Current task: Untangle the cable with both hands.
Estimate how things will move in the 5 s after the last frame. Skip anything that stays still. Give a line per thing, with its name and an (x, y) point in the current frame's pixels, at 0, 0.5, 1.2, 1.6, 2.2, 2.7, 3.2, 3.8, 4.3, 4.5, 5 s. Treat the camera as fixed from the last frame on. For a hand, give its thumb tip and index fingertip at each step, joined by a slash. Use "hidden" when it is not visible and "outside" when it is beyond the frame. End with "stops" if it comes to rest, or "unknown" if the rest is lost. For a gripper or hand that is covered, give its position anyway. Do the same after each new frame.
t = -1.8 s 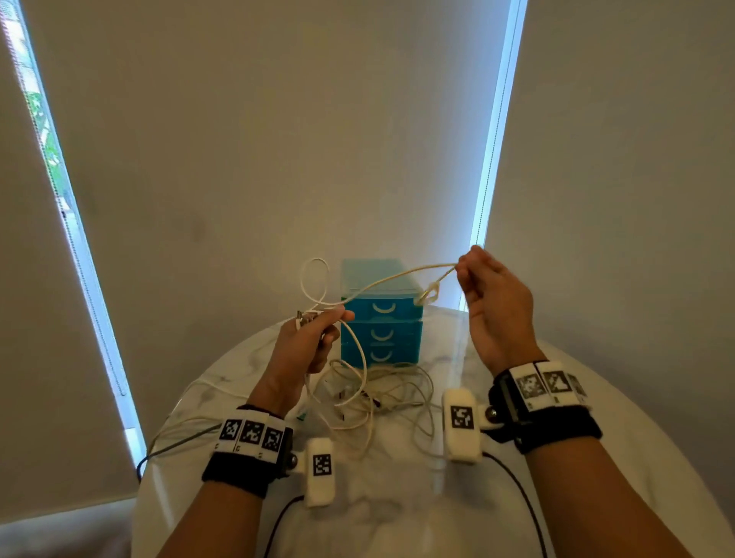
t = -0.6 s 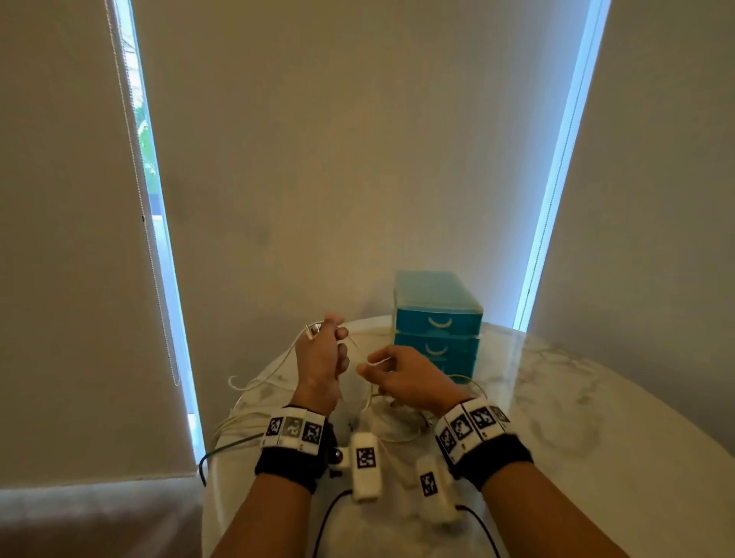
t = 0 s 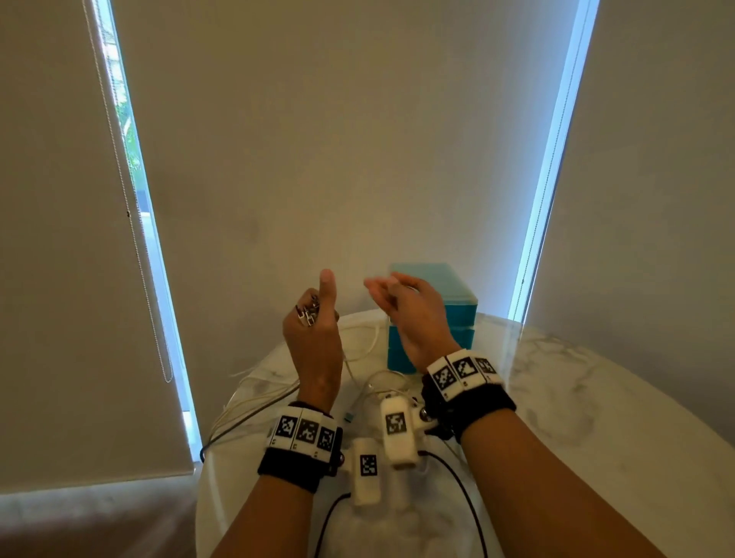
bunch of white and black cables: (253, 397) (252, 398) (263, 398) (273, 401) (266, 402) (260, 403) (265, 405) (269, 399) stops
white cable: hidden hidden (427, 418) (427, 418) (420, 423) (450, 402) (448, 367) (436, 340) (454, 339) (469, 374) (452, 347)
left hand: (326, 275)/(333, 321) (312, 277)/(331, 319) (418, 314)/(410, 376) (423, 323)/(434, 381) (411, 323)/(411, 368) (435, 423)/(415, 419) (428, 391)/(416, 400) (406, 317)/(402, 330) (431, 332)/(429, 344) (429, 324)/(434, 356) (414, 315)/(427, 327)
right hand: (388, 281)/(384, 276) (337, 413)/(333, 389) (443, 363)/(435, 353) (435, 373)/(432, 361) (457, 406)/(456, 395) (528, 361)/(526, 352) (537, 354)/(527, 345) (511, 338)/(508, 338) (483, 361)/(481, 347) (516, 361)/(520, 350) (489, 383)/(480, 355)

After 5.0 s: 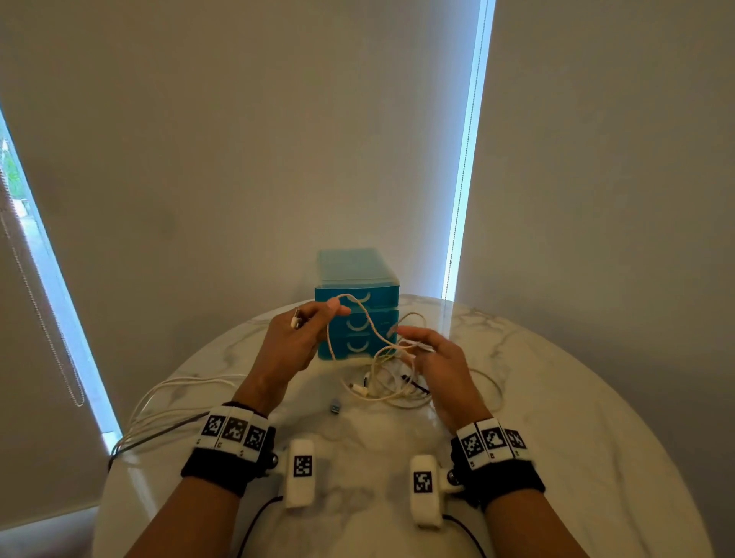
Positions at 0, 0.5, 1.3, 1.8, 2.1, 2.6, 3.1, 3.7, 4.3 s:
bunch of white and black cables: (175, 403) (174, 402) (174, 405) (169, 407) (173, 407) (169, 409) (169, 407) (160, 409) (159, 398)
white cable: (373, 328) (362, 345) (384, 314) (366, 320) (361, 331) (369, 320) (350, 315) (356, 382) hidden
left hand: (328, 299)/(343, 310) (318, 288)/(339, 295) (359, 323)/(365, 332) (327, 298)/(340, 309) (327, 298)/(343, 309) (268, 277)/(328, 300) (254, 273)/(278, 307) (298, 283)/(283, 317) (238, 269)/(248, 307)
right hand: (409, 358)/(399, 333) (371, 364)/(371, 354) (401, 336)/(397, 319) (344, 374)/(358, 352) (351, 360)/(344, 369) (352, 345)/(337, 332) (407, 332)/(401, 315) (453, 324)/(481, 301) (361, 249)/(345, 247)

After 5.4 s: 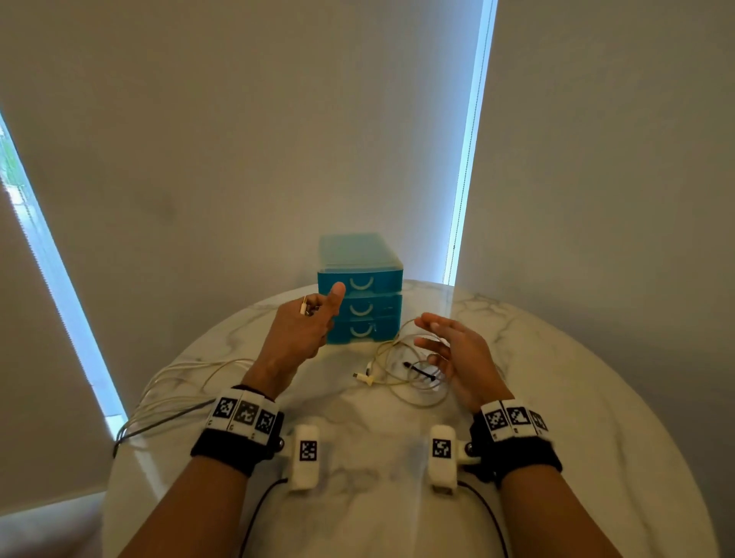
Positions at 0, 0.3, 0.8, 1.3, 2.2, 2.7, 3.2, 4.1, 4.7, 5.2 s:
cream cable: (408, 368) (400, 355) (404, 353) (369, 348) (391, 342) (366, 347) (361, 353) (358, 373) (354, 388) (339, 346)
left hand: (339, 282)/(328, 317) (352, 289)/(336, 327) (352, 291)/(348, 326) (360, 308)/(365, 323) (327, 278)/(349, 284) (346, 292)/(349, 303) (350, 308)/(361, 296) (332, 312)/(346, 312) (323, 318)/(326, 334) (293, 256)/(349, 301)
right hand: (435, 327)/(422, 319) (388, 370)/(389, 366) (400, 335)/(396, 316) (406, 308)/(378, 320) (436, 306)/(430, 291) (420, 311)/(409, 297) (389, 321)/(388, 308) (390, 327)/(387, 329) (456, 301)/(422, 314) (339, 364)/(350, 399)

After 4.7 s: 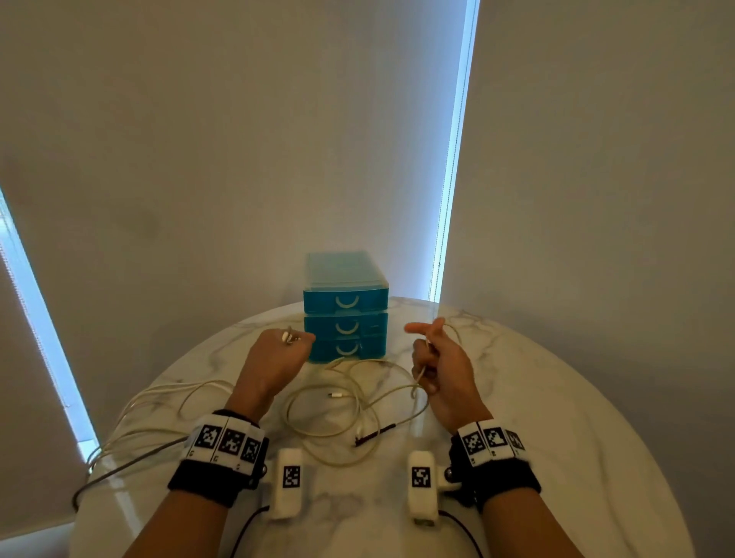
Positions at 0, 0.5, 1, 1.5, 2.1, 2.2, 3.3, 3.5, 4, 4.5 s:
bunch of white and black cables: (149, 416) (150, 418) (138, 423) (128, 426) (132, 423) (131, 424) (131, 423) (132, 423) (131, 422) (142, 417)
cream cable: (339, 408) (322, 365) (314, 372) (322, 361) (348, 374) (345, 374) (319, 362) (317, 365) (333, 371) (370, 390)
left hand: (307, 337)/(310, 353) (277, 275)/(333, 320) (327, 311)/(318, 320) (207, 278)/(218, 306) (341, 322)/(345, 328) (325, 305)/(344, 321) (286, 294)/(299, 281) (289, 293)/(302, 278) (321, 322)/(339, 315) (318, 296)/(330, 301)
right hand: (440, 320)/(407, 332) (323, 384)/(334, 421) (323, 383)/(331, 407) (385, 365)/(390, 361) (401, 323)/(389, 303) (386, 333)/(376, 319) (348, 363)/(343, 395) (325, 386)/(339, 351) (410, 324)/(418, 308) (378, 380)/(371, 385)

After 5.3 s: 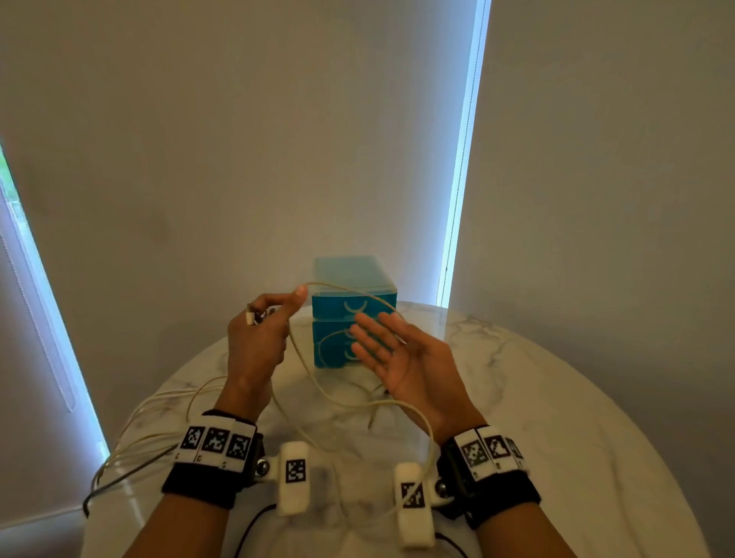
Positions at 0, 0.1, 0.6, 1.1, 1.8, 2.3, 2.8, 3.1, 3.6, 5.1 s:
bunch of white and black cables: (149, 423) (144, 424) (145, 421) (141, 422) (134, 430) (136, 418) (138, 418) (153, 418) (160, 424) (154, 428)
cream cable: (345, 391) (338, 384) (350, 293) (353, 324) (330, 309) (562, 321) hidden hidden hidden hidden
thin cable with black plug: (373, 397) (373, 397) (373, 397) (373, 397) (373, 397) (373, 397) (373, 397) (351, 389) (364, 396) (318, 370)
left hand: (299, 286)/(298, 299) (280, 283)/(282, 293) (316, 302)/(315, 316) (311, 300)/(320, 323) (291, 286)/(308, 305) (235, 266)/(251, 297) (250, 265)/(259, 298) (300, 285)/(300, 328) (341, 319)/(321, 340) (322, 301)/(334, 332)
right hand: (392, 323)/(376, 316) (419, 319)/(403, 309) (394, 332)/(381, 330) (300, 409)/(317, 390) (314, 358)/(315, 365) (527, 299)/(519, 293) (352, 305)/(342, 313) (392, 359)/(392, 351) (386, 383)/(388, 368) (320, 375)/(330, 363)

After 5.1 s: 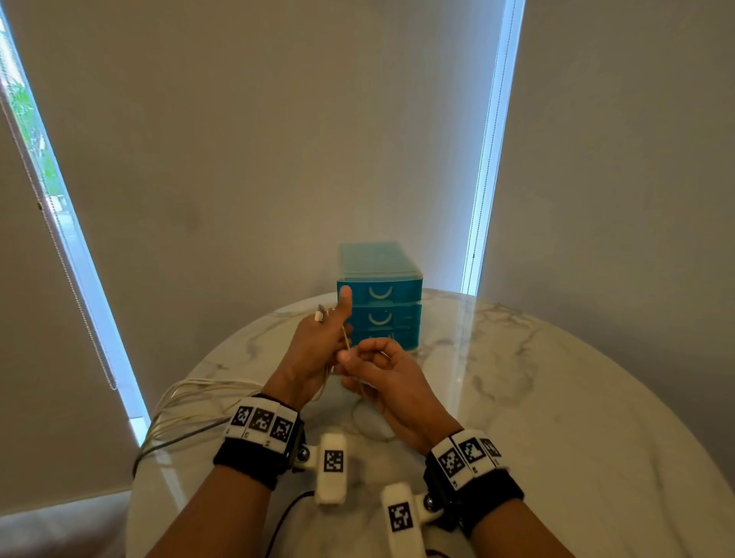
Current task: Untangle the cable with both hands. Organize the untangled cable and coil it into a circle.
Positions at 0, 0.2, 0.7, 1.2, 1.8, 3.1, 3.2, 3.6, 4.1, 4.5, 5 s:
bunch of white and black cables: (189, 405) (190, 406) (187, 403) (188, 401) (180, 407) (182, 404) (181, 402) (178, 381) (198, 392) (203, 396) (210, 393)
thin cable with black plug: (348, 351) (359, 351) (359, 372) (358, 388) (353, 346) (421, 299) (406, 289) (50, 107) hidden hidden hidden
left hand: (347, 286)/(360, 317) (299, 273)/(319, 299) (268, 267)/(306, 292) (279, 268)/(314, 294) (346, 286)/(357, 302) (348, 299)/(343, 330) (339, 287)/(338, 310) (282, 258)/(298, 290) (300, 280)/(358, 324) (324, 287)/(359, 335) (420, 276)/(400, 324)
right hand: (346, 359)/(356, 348) (355, 384)/(361, 371) (392, 355)/(387, 378) (372, 373)/(372, 354) (356, 385)/(340, 365) unknown

